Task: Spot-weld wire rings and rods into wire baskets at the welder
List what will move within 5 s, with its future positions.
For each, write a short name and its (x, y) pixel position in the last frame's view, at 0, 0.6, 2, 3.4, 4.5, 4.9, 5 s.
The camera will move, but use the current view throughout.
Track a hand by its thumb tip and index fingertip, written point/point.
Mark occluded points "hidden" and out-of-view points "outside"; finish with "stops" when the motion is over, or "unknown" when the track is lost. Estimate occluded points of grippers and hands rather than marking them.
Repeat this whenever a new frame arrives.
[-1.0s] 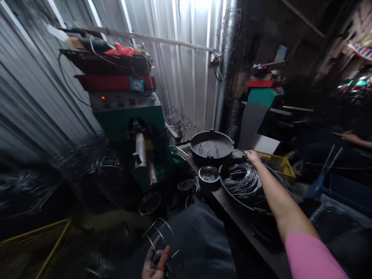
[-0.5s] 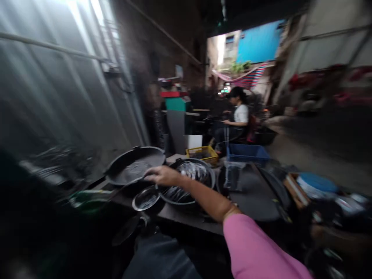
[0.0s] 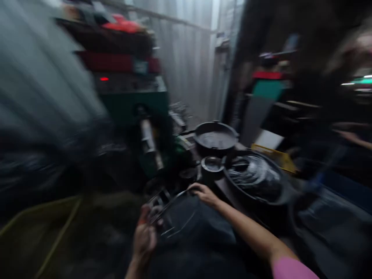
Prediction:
round wire basket: hidden (146, 217) (149, 191) (148, 181) (153, 180) stops
long bent wire handle: (177, 203) (165, 221) (165, 181) (161, 171) (168, 169) stops
right hand: (189, 193)/(186, 192) (169, 213)/(168, 216) (170, 173)/(170, 174) (166, 164)/(166, 166) (183, 164)/(179, 164) stops

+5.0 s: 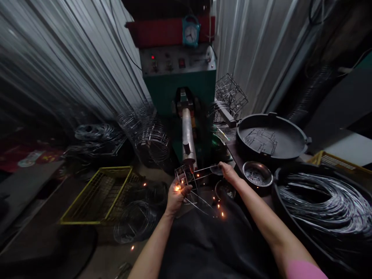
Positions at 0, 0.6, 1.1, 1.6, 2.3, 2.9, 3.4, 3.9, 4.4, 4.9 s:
round wire basket: (188, 186) (185, 191) (184, 188) (185, 186) (185, 183) (184, 186) (186, 190) (180, 250) (173, 243) (176, 221)
long bent wire handle: (206, 172) (209, 178) (204, 176) (204, 174) (203, 169) (205, 170) (209, 176) (211, 218) (202, 232) (197, 207)
left hand: (191, 186)/(185, 176) (188, 184)/(185, 174) (186, 183)/(183, 174) (187, 179)/(184, 171) (185, 175)/(183, 168) (186, 174)/(185, 168) (185, 180)/(184, 174) (155, 229)/(171, 225) (182, 266)/(177, 238) (183, 220)/(180, 210)
right hand: (223, 168)/(218, 167) (205, 193)/(202, 191) (211, 175)/(208, 175) (210, 171)/(208, 172) (208, 167)/(207, 168) (209, 167)/(207, 168) (224, 175)/(224, 172) (227, 205)/(228, 204) (213, 224)/(211, 206) (200, 199)/(204, 198)

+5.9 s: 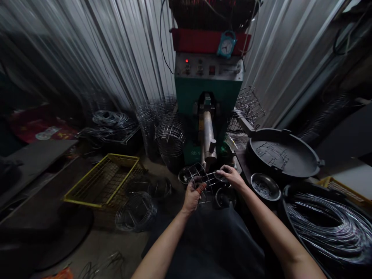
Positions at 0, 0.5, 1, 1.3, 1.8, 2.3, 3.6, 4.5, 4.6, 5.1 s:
round wire basket: (200, 186) (199, 183) (201, 185) (200, 184) (200, 184) (200, 183) (196, 192) (200, 264) (196, 276) outside
long bent wire handle: (215, 177) (215, 175) (219, 175) (218, 173) (217, 172) (215, 171) (217, 179) (192, 209) (194, 198) (192, 197)
left hand: (205, 183)/(201, 179) (205, 180)/(201, 176) (205, 180)/(202, 177) (203, 179)/(201, 176) (203, 177)/(200, 174) (202, 173)/(200, 171) (195, 184)/(195, 180) (188, 212)/(192, 197) (185, 200)/(189, 190) (185, 202)/(186, 196)
right hand: (217, 171)/(221, 173) (217, 169)/(221, 172) (225, 172)/(227, 167) (223, 173)/(224, 172) (219, 170)/(221, 171) (219, 167)/(221, 169) (224, 182)/(225, 174) (196, 220)/(208, 218) (200, 217)/(206, 214) (203, 201)/(200, 205)

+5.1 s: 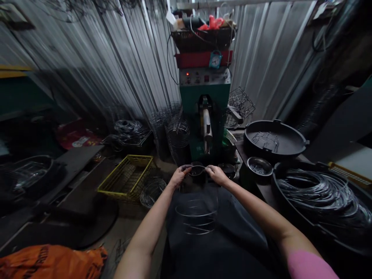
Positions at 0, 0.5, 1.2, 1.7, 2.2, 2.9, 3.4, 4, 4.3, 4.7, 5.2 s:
round wire basket: (197, 217) (203, 215) (211, 199) (212, 197) (211, 198) (211, 196) (211, 195) (211, 194) (210, 193) (210, 195) (205, 195)
long bent wire handle: (198, 166) (203, 164) (208, 154) (207, 153) (207, 153) (208, 153) (208, 153) (211, 153) (205, 153) stops
left hand: (193, 168)/(193, 167) (198, 165)/(200, 163) (202, 158)/(205, 155) (200, 158)/(205, 155) unknown
right hand: (206, 168)/(204, 172) (211, 167)/(207, 165) (213, 157)/(210, 156) (213, 156)/(210, 155) (213, 156)/(211, 156) (213, 155)/(213, 157) (213, 154)/(214, 157) (219, 155)/(219, 161) (218, 155)/(218, 161) stops

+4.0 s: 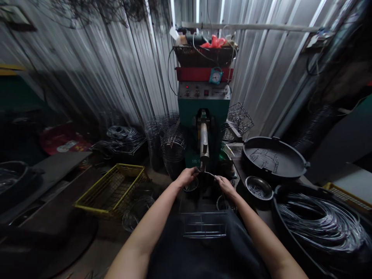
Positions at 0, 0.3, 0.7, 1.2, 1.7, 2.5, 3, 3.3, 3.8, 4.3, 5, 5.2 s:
round wire basket: (204, 224) (203, 224) (203, 226) (197, 226) (183, 229) (189, 228) (186, 225) (185, 220) (189, 217) (189, 208) (188, 195) (189, 192)
long bent wire handle: (206, 173) (200, 173) (201, 173) (199, 173) (190, 190) (201, 203) (199, 203) (202, 197) (203, 193) (202, 189) (202, 178) (202, 178)
small wire piece: hidden hidden hidden hidden hidden (255, 186) (233, 225) (215, 205) (207, 193) (206, 187) (206, 175) (206, 174)
left hand: (198, 174)/(200, 174) (184, 177)/(186, 180) (174, 231)/(189, 245) (176, 232)/(176, 230) (177, 229)/(175, 224) (188, 235)/(185, 227) (191, 227)/(188, 222) (193, 226)/(189, 222) (193, 221)/(189, 218) (192, 213)/(190, 211) (193, 197)/(190, 195) (194, 194)/(191, 193)
right hand: (215, 176)/(215, 183) (215, 176)/(214, 182) (215, 176)/(214, 183) (214, 179)/(212, 184) (250, 189)/(247, 186) (253, 188)/(252, 187) (236, 225)/(236, 225) (217, 206)/(219, 211) (209, 193)/(210, 200) (209, 186)/(209, 192) (207, 175)/(208, 180) (207, 173)/(208, 178)

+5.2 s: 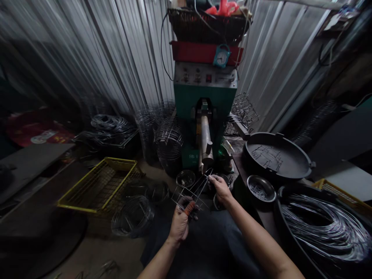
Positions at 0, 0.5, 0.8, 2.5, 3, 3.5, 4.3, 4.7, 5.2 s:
round wire basket: (187, 200) (189, 204) (190, 200) (191, 218) (192, 212) (191, 215) (186, 234) (182, 226) (185, 225)
long bent wire handle: (202, 182) (202, 183) (200, 178) (207, 194) (206, 191) (205, 192) (203, 210) (203, 198) (205, 198)
small wire piece: hidden hidden hidden hidden hidden (256, 188) (236, 226) (216, 202) (209, 200)
left hand: (194, 203)/(190, 199) (195, 202)/(190, 199) (194, 202)/(189, 199) (195, 221)/(187, 209) (195, 213)/(187, 207) (194, 218)/(186, 211) (191, 230)/(187, 225) (188, 232)/(184, 224) (187, 229)/(184, 222)
right hand: (208, 176)/(209, 181) (208, 176)/(208, 180) (207, 202)/(205, 204) (260, 190)/(258, 187) (258, 191)/(257, 186) (259, 189)/(256, 187) (237, 228)/(235, 231) (219, 204)/(219, 208) (211, 201)/(211, 206)

